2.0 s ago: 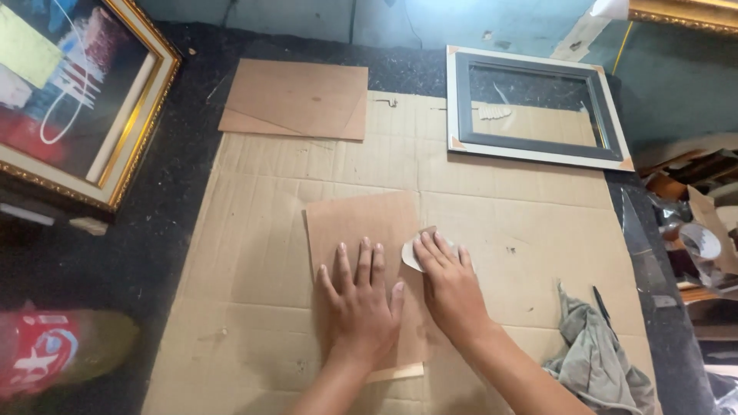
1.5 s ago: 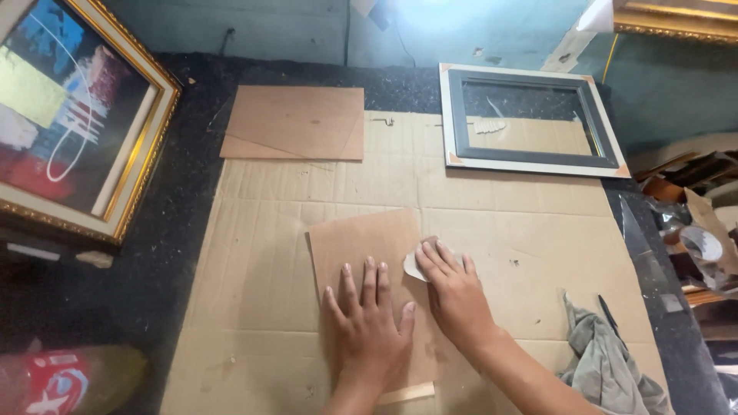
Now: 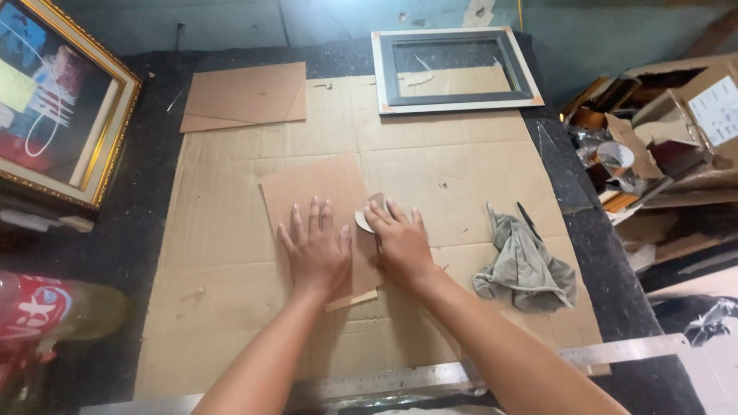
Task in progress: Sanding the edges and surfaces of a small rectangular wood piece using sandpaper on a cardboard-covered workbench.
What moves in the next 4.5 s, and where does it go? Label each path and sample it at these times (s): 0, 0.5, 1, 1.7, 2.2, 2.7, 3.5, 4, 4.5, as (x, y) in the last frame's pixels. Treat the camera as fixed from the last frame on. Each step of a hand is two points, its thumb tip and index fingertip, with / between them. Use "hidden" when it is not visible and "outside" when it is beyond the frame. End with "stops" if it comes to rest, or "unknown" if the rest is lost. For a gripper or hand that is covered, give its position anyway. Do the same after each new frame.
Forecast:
dark red sandpaper with pale backing: (372, 216) (423, 265) (381, 211) (367, 205) (365, 191) (395, 226) (444, 240) (391, 246) (389, 226)
left hand: (348, 230)/(330, 205) (350, 230)/(328, 204) (348, 229)/(328, 204) (345, 228)/(330, 205) (350, 229)/(330, 205) (356, 221)/(351, 207) (363, 238)/(360, 225) (354, 237)/(335, 210) (357, 234)/(334, 204)
right hand: (374, 247)/(365, 213) (439, 287)/(413, 255) (387, 223)/(373, 193) (378, 239)/(363, 202) (374, 212)/(361, 189) (411, 208)/(402, 208) (439, 251)/(442, 235) (392, 259)/(379, 233) (388, 242)/(375, 218)

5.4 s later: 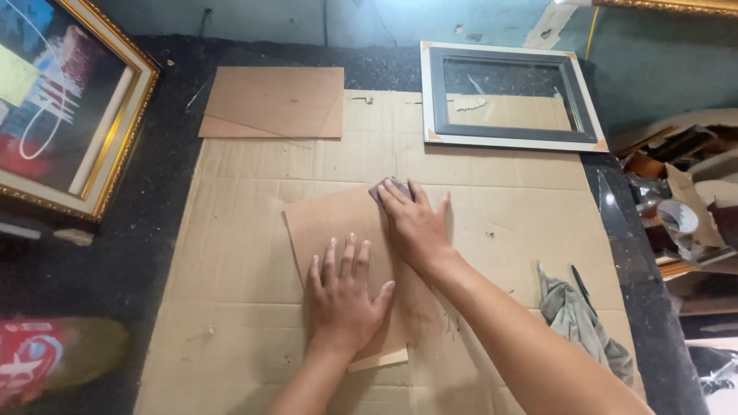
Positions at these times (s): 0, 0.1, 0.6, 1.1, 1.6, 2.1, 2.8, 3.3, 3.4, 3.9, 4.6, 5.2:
brown rectangular wood board: (362, 267) (355, 274) (354, 276) (354, 271) (363, 274) (354, 274) (352, 271) (358, 272) (364, 274) (355, 272) (365, 276) (333, 299)
dark red sandpaper with pale backing: (391, 194) (405, 219) (412, 243) (431, 293) (479, 330) (425, 277) (420, 291) (431, 247) (430, 244) (416, 235) (393, 191) (462, 267)
left hand: (393, 285)/(367, 244) (395, 285)/(368, 243) (394, 287)/(368, 247) (391, 284)/(366, 245) (391, 286)/(366, 247) (394, 287)/(368, 246) (394, 288)/(368, 246) (395, 286)/(369, 245) (395, 285)/(368, 243) (395, 286)/(368, 244) (393, 285)/(367, 246) (357, 324)/(340, 276)
right hand: (399, 218)/(382, 191) (407, 235)/(391, 209) (414, 260)/(398, 234) (425, 316)/(417, 286) (481, 349)/(464, 317) (419, 302)/(411, 268) (427, 310)/(406, 283) (429, 269)/(414, 238) (426, 261)/(412, 233) (416, 254)/(400, 226) (396, 205)/(378, 185) (466, 290)/(449, 260)

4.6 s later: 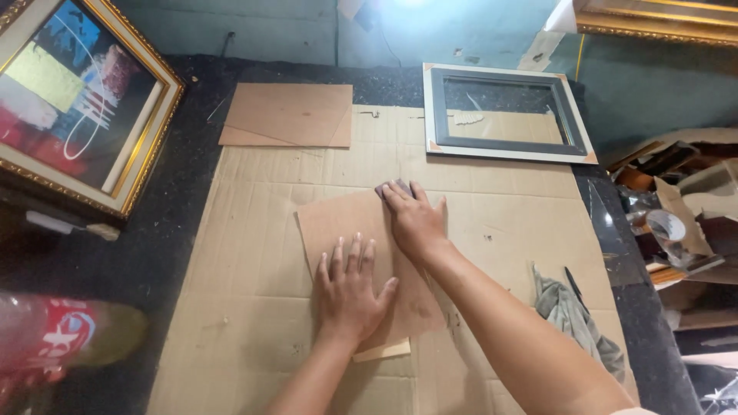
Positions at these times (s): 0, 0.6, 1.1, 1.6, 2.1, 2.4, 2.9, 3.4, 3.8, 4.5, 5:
brown rectangular wood board: (369, 271) (339, 292) (328, 277) (310, 279) (316, 275) (311, 275) (313, 280) (318, 289) (317, 287) (319, 289) (323, 289)
dark red sandpaper with pale backing: (395, 194) (460, 264) (398, 321) (364, 255) (365, 246) (382, 325) (394, 340) (394, 330) (381, 307) (387, 319) (364, 244)
left hand: (395, 280)/(371, 243) (361, 316)/(346, 272) (347, 296)/(337, 255) (344, 293)/(329, 253) (345, 295)/(332, 256) (343, 295)/(330, 257) (342, 294)/(329, 254) (344, 310)/(332, 266) (347, 309)/(334, 267) (350, 304)/(336, 258) (350, 307)/(337, 259)
right hand: (398, 206)/(381, 188) (464, 285)/(447, 258) (406, 343)/(387, 310) (366, 277)/(358, 247) (362, 261)/(353, 237) (385, 347)/(365, 314) (402, 370)/(379, 329) (390, 350)/(379, 315) (385, 334)/(367, 297) (382, 336)/(369, 304) (366, 270)/(354, 238)

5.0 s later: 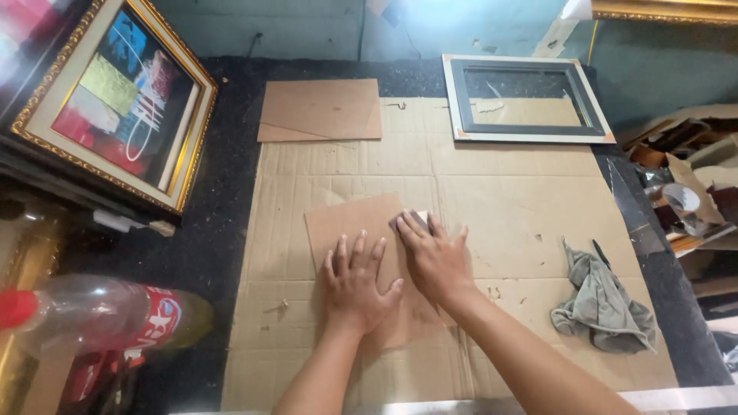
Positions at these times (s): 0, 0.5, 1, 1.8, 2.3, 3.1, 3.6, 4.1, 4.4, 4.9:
dark red sandpaper with pale backing: (409, 226) (410, 223) (417, 233) (424, 251) (415, 223) (417, 247) (426, 262) (412, 245) (437, 296) (460, 343)
right hand: (413, 250)/(398, 221) (411, 242)/(399, 220) (415, 253)/(403, 229) (425, 271)/(413, 247) (412, 243)/(402, 220) (418, 263)/(402, 239) (423, 279)/(410, 252) (416, 269)/(400, 238) (431, 312)/(419, 284) (466, 369)/(439, 335)

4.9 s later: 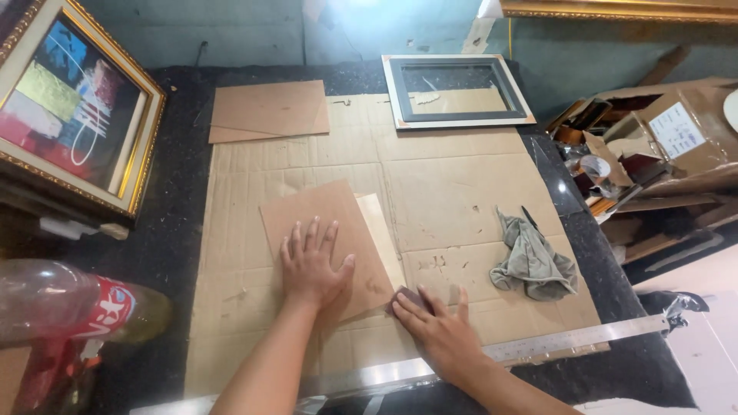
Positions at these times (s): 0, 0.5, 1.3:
brown rectangular wood board: (326, 254) (330, 255) (310, 267)
dark red sandpaper with pale backing: (411, 305) (446, 288) (443, 294)
left hand: (351, 257)/(335, 223) (388, 246)/(337, 221) (352, 300)/(348, 250)
right hand: (418, 327)/(392, 301) (451, 286)/(455, 278) (448, 296)/(443, 290)

